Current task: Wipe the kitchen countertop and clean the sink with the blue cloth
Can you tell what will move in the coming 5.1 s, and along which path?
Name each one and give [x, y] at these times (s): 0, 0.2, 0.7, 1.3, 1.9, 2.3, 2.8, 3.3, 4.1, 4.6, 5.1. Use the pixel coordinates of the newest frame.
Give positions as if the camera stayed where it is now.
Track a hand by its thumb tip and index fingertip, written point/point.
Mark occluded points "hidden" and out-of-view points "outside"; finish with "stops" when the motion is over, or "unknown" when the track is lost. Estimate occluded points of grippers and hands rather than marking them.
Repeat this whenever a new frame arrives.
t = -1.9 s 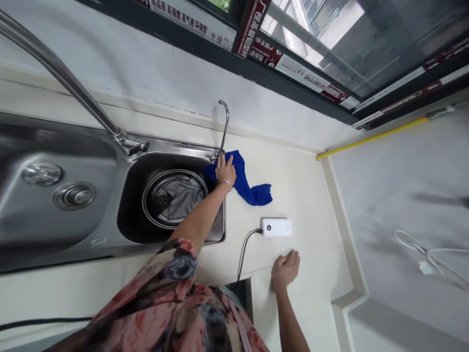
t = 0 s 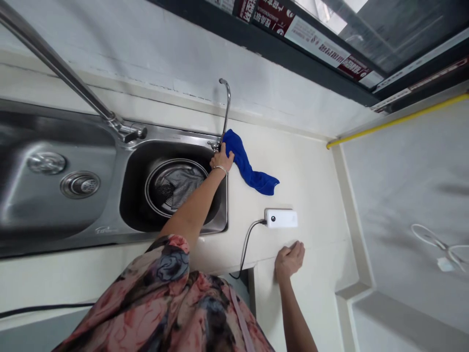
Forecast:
blue cloth: [245, 167] [245, 168] [245, 195] [242, 194] [246, 174] [248, 171] [245, 188] [238, 196] [254, 202] stops

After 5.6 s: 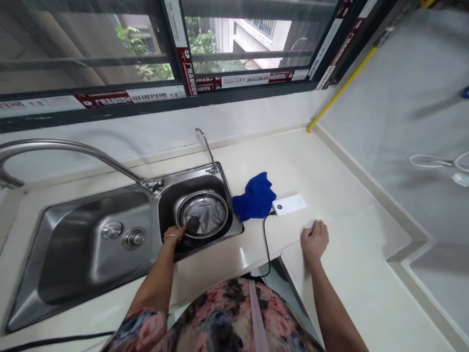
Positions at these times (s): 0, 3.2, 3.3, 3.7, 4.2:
blue cloth: [255, 198] [255, 198] [255, 198] [255, 200] [237, 185]
steel pot with plastic bag inside: [202, 215] [300, 142] stops
left hand: [187, 224]/[182, 230] [172, 274]/[151, 277] stops
right hand: [309, 230]/[315, 219] [281, 165]/[281, 159] unknown

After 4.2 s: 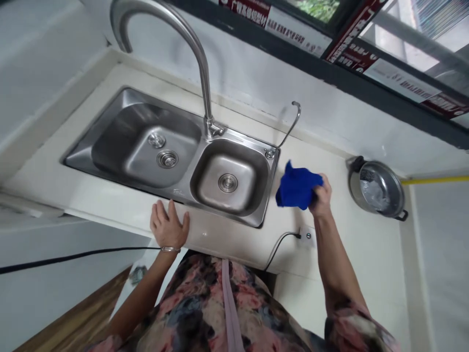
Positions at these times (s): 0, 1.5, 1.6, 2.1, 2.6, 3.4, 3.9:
blue cloth: [298, 187] hidden [228, 157] [210, 201] [231, 207] [229, 159] [244, 189]
left hand: [187, 213]/[171, 201] [189, 218]/[173, 203] [188, 219]/[173, 203] [188, 218]/[174, 201] [180, 217]/[174, 203] [174, 212]/[169, 202] [173, 213]/[171, 203]

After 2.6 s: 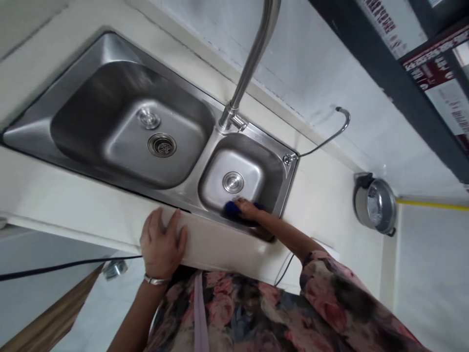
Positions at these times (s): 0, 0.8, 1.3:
blue cloth: [234, 208] [237, 155] [250, 191]
left hand: [185, 227]/[179, 210] [176, 220]/[172, 208] [175, 221]/[174, 209]
right hand: [240, 214]/[234, 206] [238, 160]/[231, 159] [252, 190]/[249, 185]

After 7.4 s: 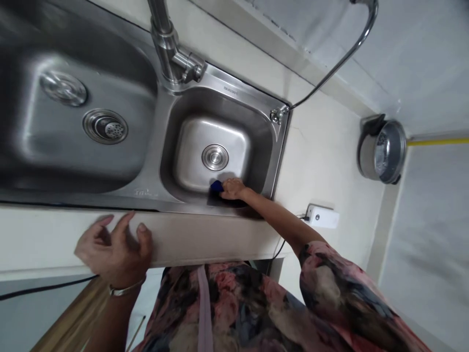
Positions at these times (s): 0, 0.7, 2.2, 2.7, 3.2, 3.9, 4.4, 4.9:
blue cloth: [243, 159] [257, 184] hidden [175, 142] [187, 114] [193, 107] [186, 130] hidden
left hand: [145, 227]/[130, 211] [145, 226]/[130, 210] [153, 152]/[142, 142] [146, 144]/[146, 147] stops

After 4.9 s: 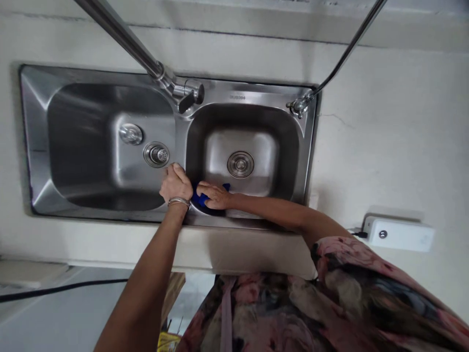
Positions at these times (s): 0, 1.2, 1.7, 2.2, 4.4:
blue cloth: hidden [218, 202] [207, 182] [205, 178] [284, 196]

